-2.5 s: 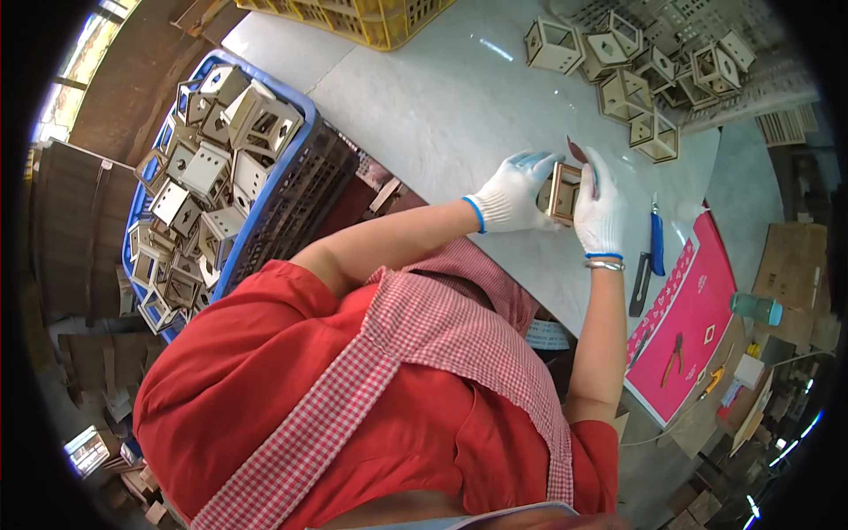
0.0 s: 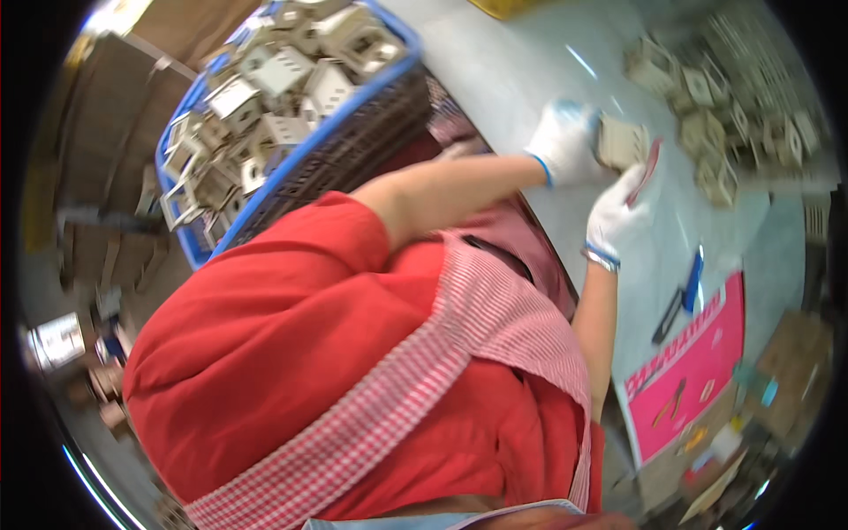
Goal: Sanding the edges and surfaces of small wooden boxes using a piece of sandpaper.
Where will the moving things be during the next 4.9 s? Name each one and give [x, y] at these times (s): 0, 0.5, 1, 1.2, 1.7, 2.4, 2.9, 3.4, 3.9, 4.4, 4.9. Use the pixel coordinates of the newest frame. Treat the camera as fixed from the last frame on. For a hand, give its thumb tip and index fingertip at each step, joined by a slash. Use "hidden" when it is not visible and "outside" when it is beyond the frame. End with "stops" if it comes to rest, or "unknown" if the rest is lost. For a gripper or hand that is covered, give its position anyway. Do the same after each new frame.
reddish sandpaper piece: [644, 174] [642, 221] [643, 248] [614, 251] [637, 232] [668, 170] [557, 192] [678, 149] [661, 121] [573, 138] [605, 108]
small wooden box: [620, 143] outside hidden hidden hidden hidden hidden hidden hidden hidden hidden
small wooden box: [651, 65] [651, 65] [651, 65] [651, 65] [630, 99] [628, 180] [639, 184] [606, 158] [607, 173] [624, 184] [604, 177]
left hand: [603, 150]/[597, 128] outside [478, 26]/outside [637, 67]/[646, 24] [610, 117]/[606, 83] [604, 179]/[608, 161] [612, 171]/[615, 155] [581, 186]/[585, 173] [586, 196]/[593, 185] [588, 195]/[596, 187] [592, 204]/[594, 191]
right hand: [600, 170]/[616, 146] [642, 223]/[649, 219] [631, 242]/[641, 233] [613, 252]/[630, 241] [634, 229]/[644, 215] [606, 191]/[628, 153] [569, 199]/[594, 160] [678, 157]/[672, 160] [622, 140]/[627, 133] [588, 150]/[606, 109] [599, 120]/[611, 118]

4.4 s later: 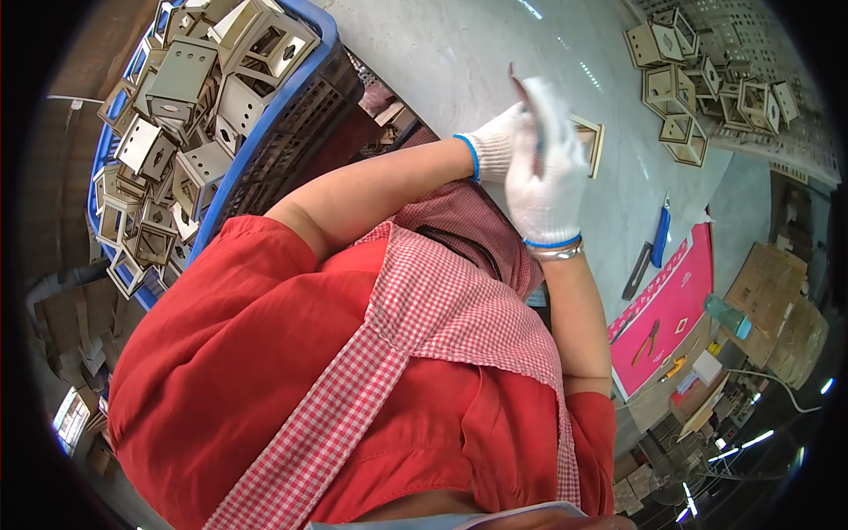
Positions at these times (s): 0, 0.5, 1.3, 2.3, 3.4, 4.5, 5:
reddish sandpaper piece: [529, 113] [562, 68] [573, 121] [588, 160] [595, 150] [545, 142] [564, 154]
small wooden box: [584, 144] [563, 141] [550, 107] [557, 135] [561, 126] [586, 159] [548, 141]
left hand: [545, 158]/[553, 148] [551, 171]/[552, 155] [552, 93]/[542, 91] [536, 163]/[544, 152] [553, 158]/[572, 141] [552, 174]/[559, 160] [546, 173]/[554, 163]
right hand: [547, 124]/[568, 79] [556, 82]/[568, 78] [582, 126]/[585, 86] [573, 165]/[603, 128] [572, 154]/[601, 117] [545, 146]/[564, 116] [549, 167]/[562, 128]

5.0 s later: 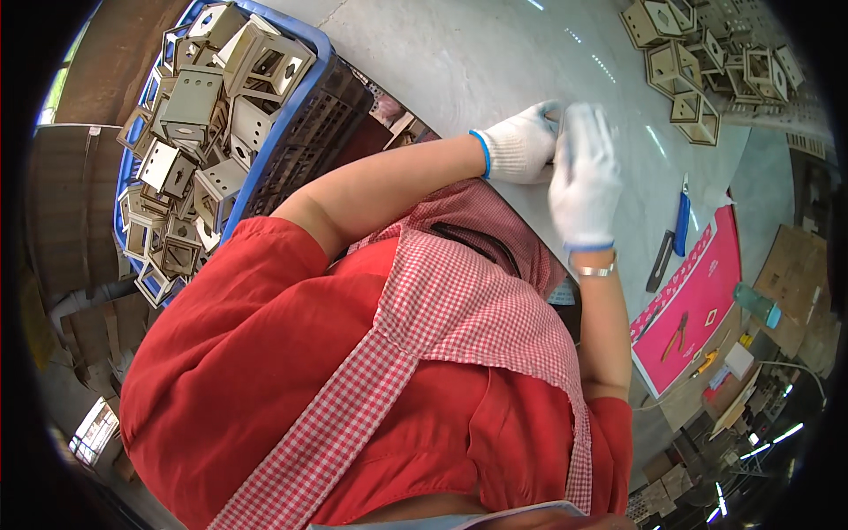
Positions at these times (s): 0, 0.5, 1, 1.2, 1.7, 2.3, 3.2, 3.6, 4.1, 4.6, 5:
reddish sandpaper piece: [566, 143] [556, 79] [556, 76] [560, 72] [574, 112] [587, 159] [594, 170] [625, 98] [540, 135] [556, 163] [584, 97]
small wooden box: [555, 132] [582, 145] [583, 143] [582, 142] [554, 93] [567, 128] [569, 121] [580, 145] [600, 157] [602, 149] [586, 160]
left hand: [556, 165]/[564, 155] [563, 164]/[575, 154] [570, 172]/[576, 158] [571, 173]/[578, 152] [573, 134]/[566, 127] [563, 158]/[568, 151] [561, 153]/[577, 134] [572, 178]/[581, 163] [563, 178]/[569, 167] [566, 174]/[572, 162] [573, 193]/[583, 166]
right hand: [553, 158]/[561, 116] [561, 80]/[570, 87] [553, 89]/[567, 96] [551, 90]/[563, 98] [595, 108]/[592, 62] [602, 164]/[616, 118] [515, 174]/[537, 124] [602, 113]/[613, 91] [534, 146]/[549, 117] [559, 152]/[571, 130] [577, 99]/[581, 97]

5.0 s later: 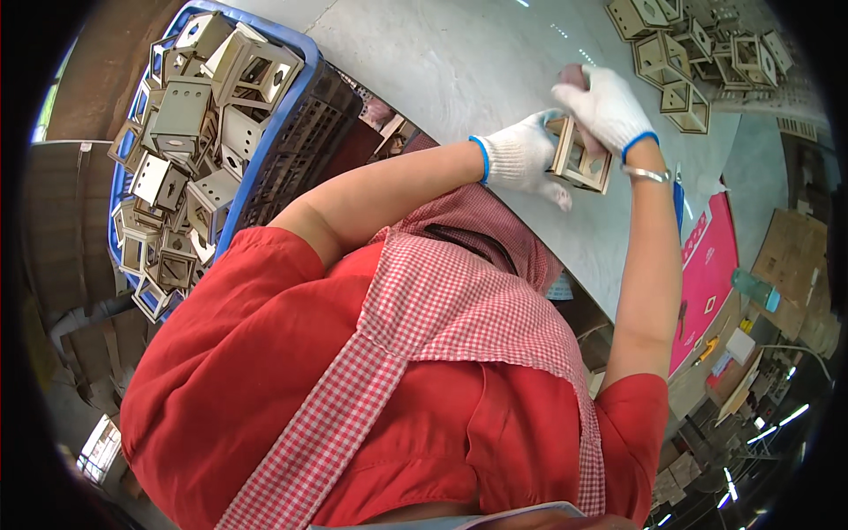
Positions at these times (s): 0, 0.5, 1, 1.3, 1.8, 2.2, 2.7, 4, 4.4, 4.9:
reddish sandpaper piece: [576, 90] [588, 107] [598, 124] [603, 130] [600, 110] [616, 125] [634, 142] [644, 168] [611, 172] [655, 165]
small wooden box: [580, 154] [557, 93] [567, 113] [568, 113] [559, 122] [563, 121] [586, 138] [571, 148] [565, 160] [594, 131]
left hand: [568, 187]/[577, 160] [568, 141]/[562, 135] [550, 144]/[552, 137] [551, 144]/[557, 132] [566, 141]/[575, 129] [556, 146]/[564, 132] [577, 177]/[575, 146] [545, 130]/[570, 90] [533, 157]/[567, 117] [568, 143]/[581, 99]
right hand: [569, 92]/[573, 90] [600, 110]/[608, 63] [592, 144]/[606, 96] [602, 143]/[621, 102] [563, 120]/[571, 81] [577, 109]/[588, 91] [621, 148]/[631, 134] [634, 183]/[653, 144] [613, 178]/[609, 140] [607, 169]/[624, 146]

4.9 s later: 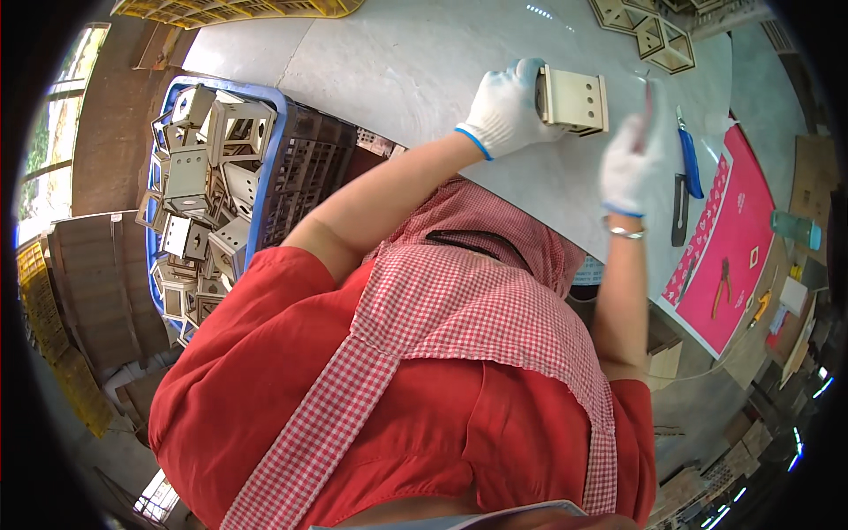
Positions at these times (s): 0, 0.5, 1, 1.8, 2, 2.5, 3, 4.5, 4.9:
reddish sandpaper piece: [645, 117] [515, 136] [484, 151] [630, 123] [609, 121] [607, 111] [615, 129] [612, 83] [596, 58]
small wooden box: [572, 101] [579, 98] [579, 93] [582, 135] [563, 132] [554, 120] [528, 111] [536, 95] [535, 85]
left hand: [551, 121]/[548, 73] [562, 114]/[537, 77] [565, 108]/[540, 72] [555, 132]/[548, 83] [528, 147]/[546, 87] [521, 132]/[540, 89] [528, 102]/[520, 64] [510, 103]/[517, 49] [514, 101]/[501, 46]
right hand: [598, 136]/[608, 107] [509, 145]/[516, 105] [496, 172]/[507, 127] [611, 129]/[609, 161] [596, 133]/[597, 161] [607, 126]/[597, 92] [620, 151]/[610, 112] [622, 117]/[610, 76] [603, 84]/[582, 38]

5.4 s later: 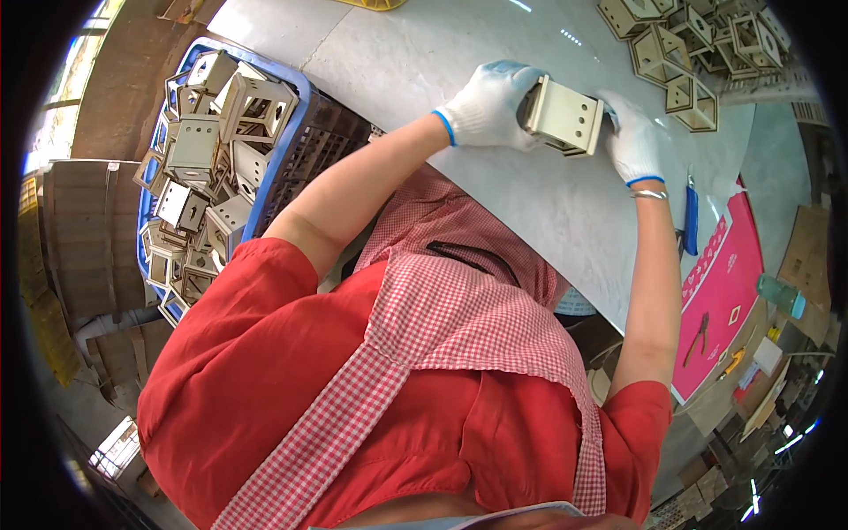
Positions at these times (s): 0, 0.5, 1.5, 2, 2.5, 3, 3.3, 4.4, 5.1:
reddish sandpaper piece: [610, 117] [579, 159] [634, 213] [598, 216] [646, 163] [595, 122] [593, 175] [596, 81] [565, 92]
small wooden box: [564, 117] [556, 86] [225, 191] stops
small wooden box: [660, 54] [660, 54] [660, 54] [663, 56] [569, 148] [564, 151] [580, 142] [553, 129] [551, 130]
left hand: [535, 130]/[543, 83] [544, 100]/[518, 61] [217, 232]/[193, 209] [645, 48]/[661, 29] [543, 130]/[572, 123] [549, 154]/[555, 124] [559, 149]/[555, 126] [524, 165]/[526, 149] [540, 164]/[544, 150]
right hand: [611, 123]/[600, 85] [559, 179]/[567, 151] [624, 219]/[634, 206] [593, 223]/[616, 197] [632, 168]/[635, 143] [580, 131]/[585, 111] [529, 188]/[532, 135] [599, 92]/[596, 93] [543, 114]/[546, 82]

